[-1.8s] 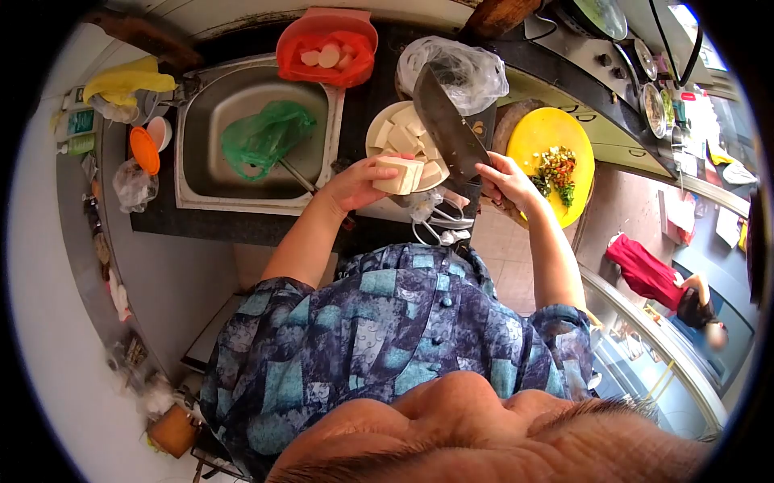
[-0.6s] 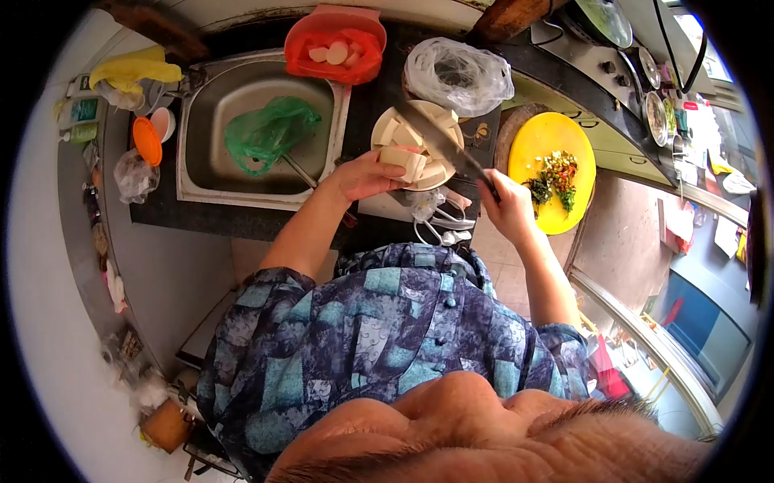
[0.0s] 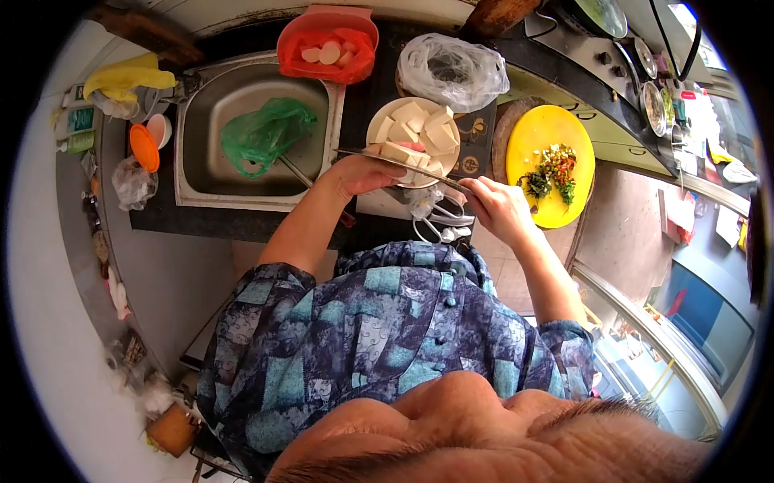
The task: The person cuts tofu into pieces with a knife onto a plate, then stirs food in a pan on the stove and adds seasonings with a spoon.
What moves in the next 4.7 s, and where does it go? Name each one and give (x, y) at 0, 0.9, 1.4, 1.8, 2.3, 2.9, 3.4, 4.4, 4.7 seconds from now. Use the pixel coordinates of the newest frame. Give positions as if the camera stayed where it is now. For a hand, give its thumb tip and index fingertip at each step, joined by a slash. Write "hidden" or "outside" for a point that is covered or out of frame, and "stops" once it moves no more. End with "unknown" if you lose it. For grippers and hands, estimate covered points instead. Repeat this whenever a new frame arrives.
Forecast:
kitchen cleaver: (417, 170) (439, 132) (454, 133) (461, 139) (502, 158) (523, 194) (524, 201) (499, 207) (506, 221)
white translucent plastic bag: (452, 71) (452, 71) (452, 71) (452, 71) (452, 71) (476, 67) (457, 23) (245, 148) (250, 104)
left hand: (403, 168)/(423, 150) (400, 151)/(398, 149) (402, 150)/(390, 135) (385, 150)/(376, 127) (367, 147)/(366, 131) (479, 78)/(469, 53) (458, 8)/(447, 1) (230, 124)/(228, 120) (227, 86)/(230, 73)
right hand: (469, 197)/(466, 186) (460, 176)/(461, 172) (466, 180)/(467, 180) (467, 189)/(466, 190) (495, 201)/(492, 200) (509, 233)/(505, 239) (509, 241)/(504, 246) (493, 243)/(491, 244) (491, 250)/(488, 255)

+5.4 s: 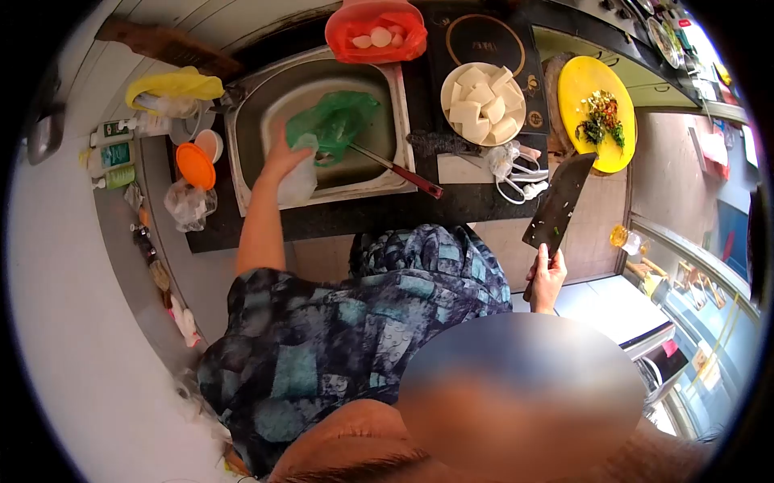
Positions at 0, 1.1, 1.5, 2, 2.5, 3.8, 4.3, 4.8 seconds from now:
kitchen cleaver: (558, 210) (576, 204) (555, 174) (612, 169) (502, 164) (643, 115) hidden hidden
white translucent plastic bag: (298, 173) (344, 172) (369, 144) (614, 138) (431, 289) (671, 141) (725, 133) hidden
green plastic bag: (333, 124) (376, 106) (394, 99) (568, 74) (451, 194) (664, 153) (719, 137) hidden
left hand: (303, 143)/(296, 136) (258, 99)/(268, 96) (295, 75)/(307, 70) outside (357, 248)/(368, 213) (655, 122)/(655, 116) (724, 130)/(722, 125) unknown
right hand: (543, 245)/(540, 251) (564, 242)/(563, 246) (556, 221)/(560, 213) (607, 218)/(609, 207) (521, 209)/(520, 187) (693, 165)/(686, 162) (723, 138)/(723, 134) unknown

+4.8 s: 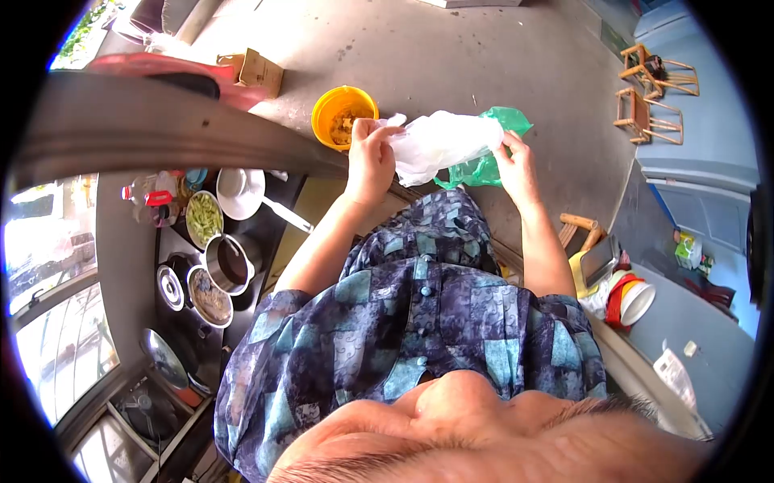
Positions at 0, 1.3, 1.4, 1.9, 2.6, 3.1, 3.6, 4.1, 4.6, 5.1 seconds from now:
green plastic bag: (489, 151) (445, 85) (499, 23) outside hidden hidden hidden hidden hidden hidden
left hand: (384, 146)/(397, 128) (425, 57)/(429, 57) outside/(489, 3) outside unknown
right hand: (491, 140)/(490, 134) (478, 80)/(470, 63) (518, 22)/(518, 18) outside unknown

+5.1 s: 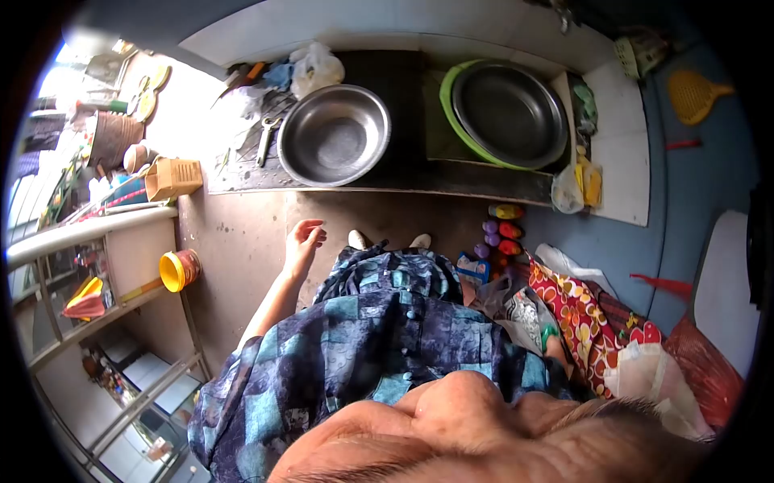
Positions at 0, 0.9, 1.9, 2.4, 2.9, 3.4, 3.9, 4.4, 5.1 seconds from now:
steel bowl of soup: hidden hidden hidden hidden (91, 277) (91, 277) (91, 277) (91, 277) (87, 293)
left hand: (319, 227)/(322, 222) (158, 283)/(159, 275) (189, 413)/(187, 411) (187, 406)/(188, 405) (168, 404)/(168, 403) (122, 380)/(122, 379) (111, 372)/(112, 370) (92, 347)/(92, 345) (88, 344)/(89, 342)
right hand: (489, 312)/(490, 309) (318, 193)/(319, 189) (128, 425)/(127, 416) (113, 396)/(112, 393) (124, 387)/(121, 383) (110, 368)/(108, 364) (99, 353)/(99, 350) (91, 300)/(94, 298) (90, 303)/(90, 301)

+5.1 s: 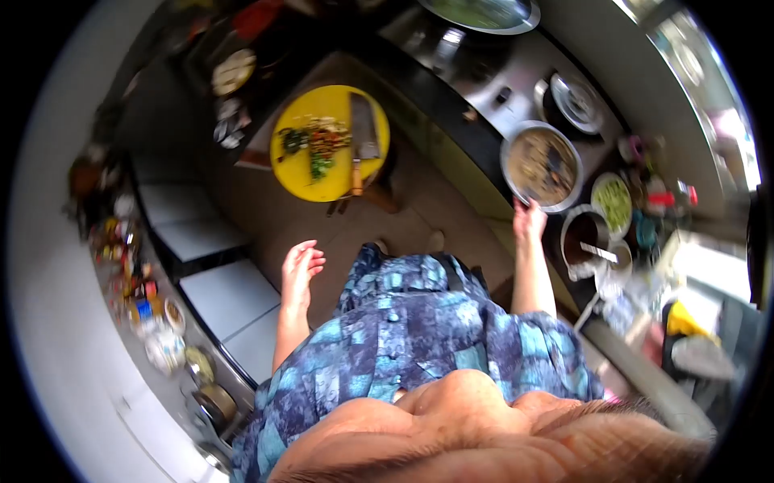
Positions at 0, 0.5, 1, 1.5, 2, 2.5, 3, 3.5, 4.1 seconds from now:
plate of tofu pieces: (233, 71) (233, 71) (233, 71) (233, 71) (261, 62) (220, 94) (207, 117) stops
steel bowl of soup: (542, 167) (442, 150) (343, 134) (293, 105) (289, 51) (274, 29) stops
left hand: (309, 249)/(314, 243) (284, 201)/(289, 198) (226, 162)/(233, 158) (232, 99)/(234, 97) (238, 75)/(244, 65) (195, 107)/(202, 95) (183, 130)/(189, 118) stops
right hand: (531, 196)/(530, 193) (452, 189)/(453, 184) (357, 171)/(359, 166) (308, 139)/(311, 135) (294, 81)/(300, 80) (284, 45)/(290, 47) (249, 93)/(252, 88) stops

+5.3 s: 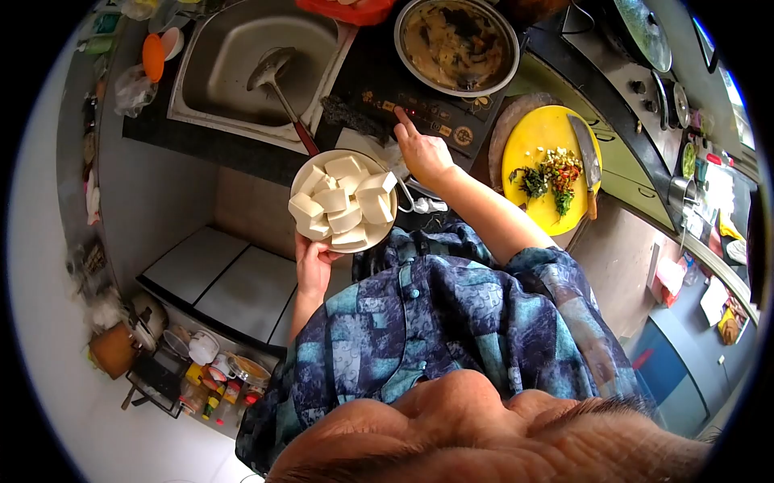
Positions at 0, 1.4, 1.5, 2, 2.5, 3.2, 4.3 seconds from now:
plate of tofu pieces: (343, 200) (362, 198) (366, 196) (411, 181) (534, 213) (656, 180) (671, 133)
left hand: (322, 243)/(310, 215) (333, 237)/(321, 206) (334, 236)/(323, 204) (362, 213)/(353, 180) (469, 226)/(464, 193) (622, 178)/(621, 153) (652, 103)/(654, 95)
right hand: (408, 148)/(404, 133) (431, 137)/(425, 123) (459, 118)/(462, 102) (484, 156)/(477, 140) (550, 247)/(544, 221) (629, 251)/(627, 240) (661, 193)/(657, 184)

